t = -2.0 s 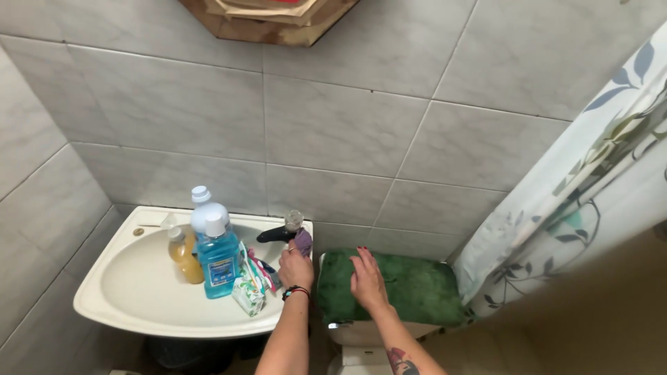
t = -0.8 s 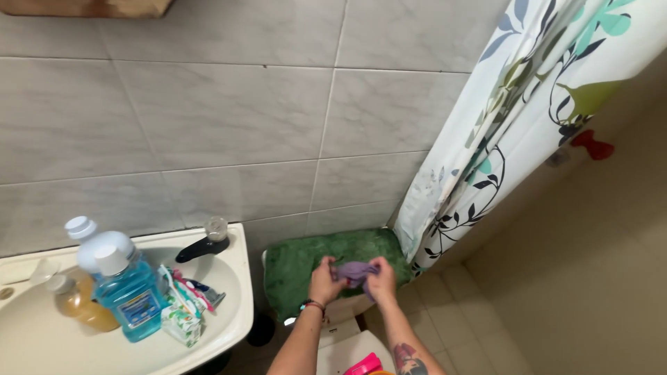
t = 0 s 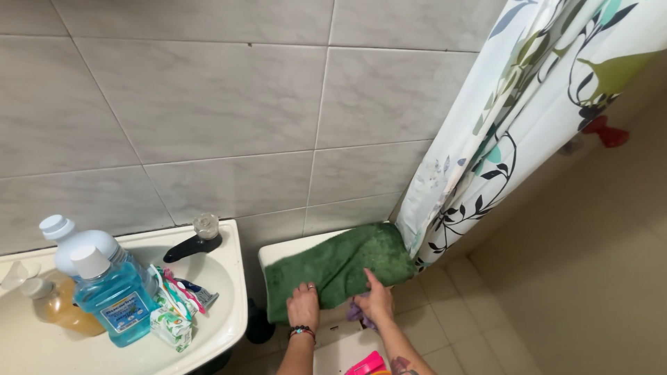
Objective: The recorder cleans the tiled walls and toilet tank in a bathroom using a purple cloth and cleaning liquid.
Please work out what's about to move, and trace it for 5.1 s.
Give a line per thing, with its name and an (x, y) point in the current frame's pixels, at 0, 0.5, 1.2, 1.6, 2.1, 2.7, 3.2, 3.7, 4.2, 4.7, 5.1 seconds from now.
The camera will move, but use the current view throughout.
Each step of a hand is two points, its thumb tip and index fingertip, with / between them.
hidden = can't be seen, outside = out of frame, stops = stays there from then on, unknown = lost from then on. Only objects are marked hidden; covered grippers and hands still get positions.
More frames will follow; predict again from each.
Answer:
purple cloth: (357, 314) (357, 292) (290, 300) (259, 305) (325, 293) (392, 312) (415, 331) (413, 336) (407, 361) (407, 356) (397, 322)
green towel: (340, 268) (355, 259) (239, 257) (195, 311) (187, 337) stops
orange plastic bowl: (381, 373) (381, 373) (381, 373) (381, 373) (381, 373) (381, 373) (381, 373) (381, 373) (383, 351) (393, 334) (371, 300)
left hand: (310, 296)/(310, 288) (330, 278)/(327, 266) (233, 281)/(207, 272) (181, 332)/(172, 309) (312, 272)/(315, 267) (382, 304)/(387, 296) (414, 318)/(409, 309) (379, 335)/(372, 320) (364, 351)/(360, 349) (367, 341)/(366, 337) (340, 312)/(342, 311)
right hand: (356, 299)/(367, 267) (368, 267)/(368, 255) (280, 280)/(273, 265) (252, 280)/(250, 271) (336, 289)/(334, 261) (406, 299)/(395, 300) (433, 312)/(427, 311) (422, 343)/(429, 335) (420, 362)/(423, 353) (421, 356)/(419, 351) (418, 323)/(415, 320)

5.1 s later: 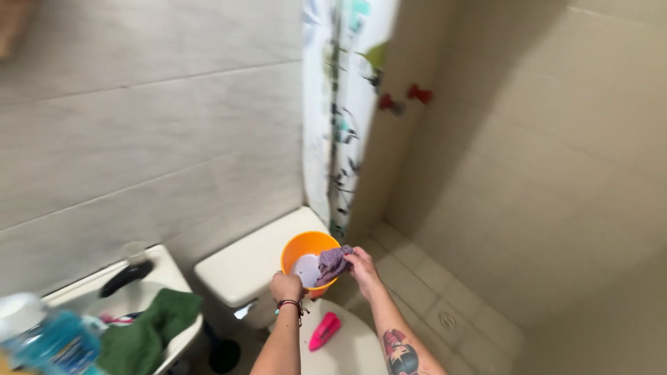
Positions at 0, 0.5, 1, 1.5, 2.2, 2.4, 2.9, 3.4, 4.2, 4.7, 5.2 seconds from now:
purple cloth: (332, 262) (277, 241) (257, 257) (266, 259) (270, 230) (265, 228) (258, 226) (269, 230) (258, 225) (260, 221) (265, 225)
orange plastic bowl: (312, 261) (261, 252) (262, 243) (273, 240) (266, 243) stops
left hand: (289, 278)/(292, 278) (242, 268)/(242, 268) (240, 255)/(227, 241) (253, 252)/(236, 239) (251, 229)/(258, 229) (247, 232)/(253, 232) (261, 210)/(256, 221) (255, 215)/(256, 223) (258, 209)/(255, 220) (262, 210)/(260, 218) (264, 224)/(255, 219)
right hand: (346, 255)/(344, 255) (290, 227)/(287, 228) (261, 263)/(255, 259) (269, 260)/(261, 260) (269, 212)/(263, 213) (276, 212)/(273, 217) (269, 216)/(263, 223) (269, 212)/(261, 221) (267, 225)/(255, 219) (262, 239)/(263, 233) (278, 228)/(278, 218)

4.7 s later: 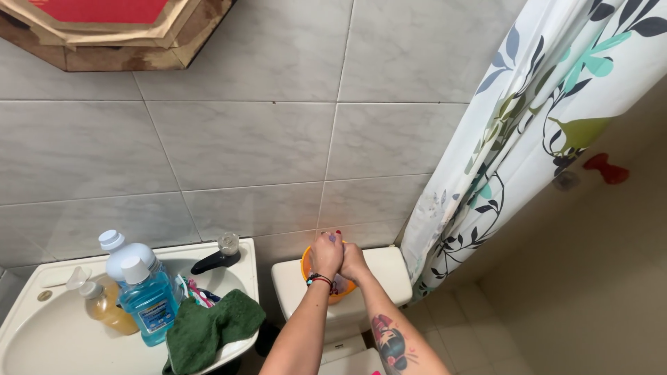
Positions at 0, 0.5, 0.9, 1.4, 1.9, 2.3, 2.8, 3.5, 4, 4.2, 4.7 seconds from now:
purple cloth: (333, 241) (337, 243) (356, 236) (372, 267) (372, 267) (360, 254) (366, 248) (371, 248) (359, 262) (396, 255) (400, 251)
orange plastic bowl: (328, 271) (328, 271) (328, 268) (333, 264) (339, 261) (331, 254) (334, 253) (333, 255) (330, 253) stops
left hand: (339, 232)/(335, 237) (336, 244)/(330, 234) (326, 240)/(322, 235) (330, 275)/(312, 266) (350, 288)/(318, 273) (346, 282)/(299, 274) (347, 283)/(303, 276) (348, 281)/(304, 273) (340, 280)/(303, 276) (348, 295)/(335, 289) (360, 274)/(354, 258)
right hand: (328, 259)/(332, 253) (348, 250)/(352, 240) (374, 226)/(370, 223) (387, 260)/(383, 247) (363, 282)/(361, 262) (347, 251)/(342, 247) (353, 255)/(355, 247) (373, 255)/(367, 246) (355, 278)/(355, 263) (383, 265)/(387, 255) (394, 259)/(396, 250)

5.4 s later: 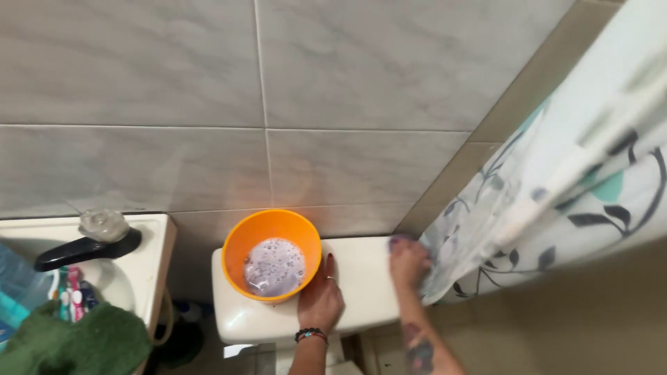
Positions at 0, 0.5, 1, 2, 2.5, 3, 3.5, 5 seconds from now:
purple cloth: (402, 244) (381, 233) (343, 239) (400, 236) (332, 237) (417, 268) (395, 236) (403, 240)
right hand: (397, 245)/(397, 245) (372, 236)/(375, 239) (335, 256)/(331, 246) (395, 240)/(397, 239) (324, 250)/(320, 236) (425, 261)/(428, 265) (395, 231)/(406, 228) (394, 243)/(397, 233)

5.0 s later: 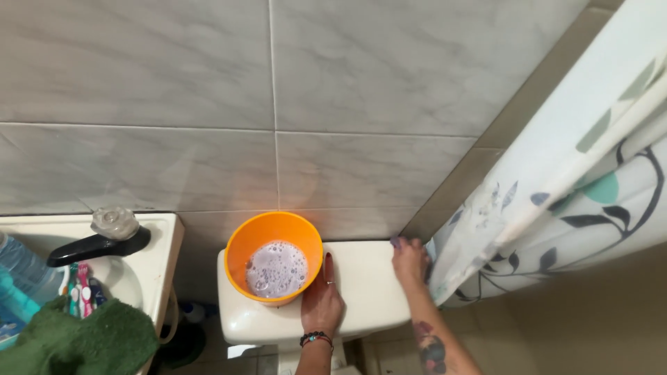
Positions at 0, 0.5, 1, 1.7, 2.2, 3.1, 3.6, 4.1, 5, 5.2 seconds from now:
purple cloth: (402, 244) (351, 251) (326, 246) (338, 246) (341, 242) (376, 257) (414, 271) (384, 239) (376, 237) (384, 224)
right hand: (393, 247)/(396, 237) (371, 261)/(370, 243) (323, 251)/(316, 241) (357, 252)/(348, 238) (323, 253)/(317, 244) (356, 276)/(360, 259) (418, 256)/(418, 259) (364, 252)/(363, 250) (372, 235)/(396, 229) (375, 226)/(398, 217)

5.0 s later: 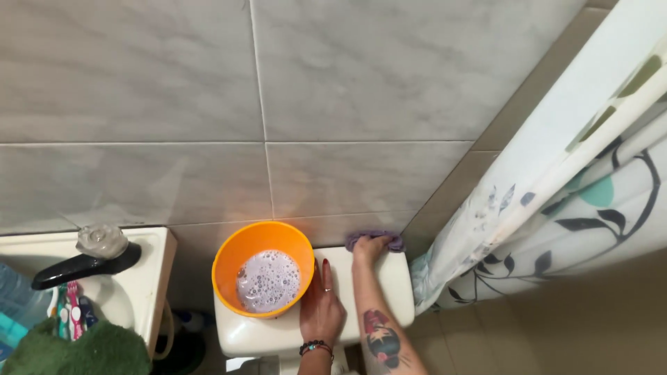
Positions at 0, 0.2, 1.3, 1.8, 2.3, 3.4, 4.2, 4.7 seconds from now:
purple cloth: (374, 240) (382, 226) (399, 222) (340, 244) (333, 241) (422, 250) (369, 239) (406, 241)
right hand: (370, 237)/(395, 231) (373, 229)/(396, 219) (396, 221)/(409, 217) (339, 260)/(338, 250) (329, 258)/(324, 250) (414, 253)/(412, 251) (373, 247)/(364, 238) (410, 248)/(410, 237)

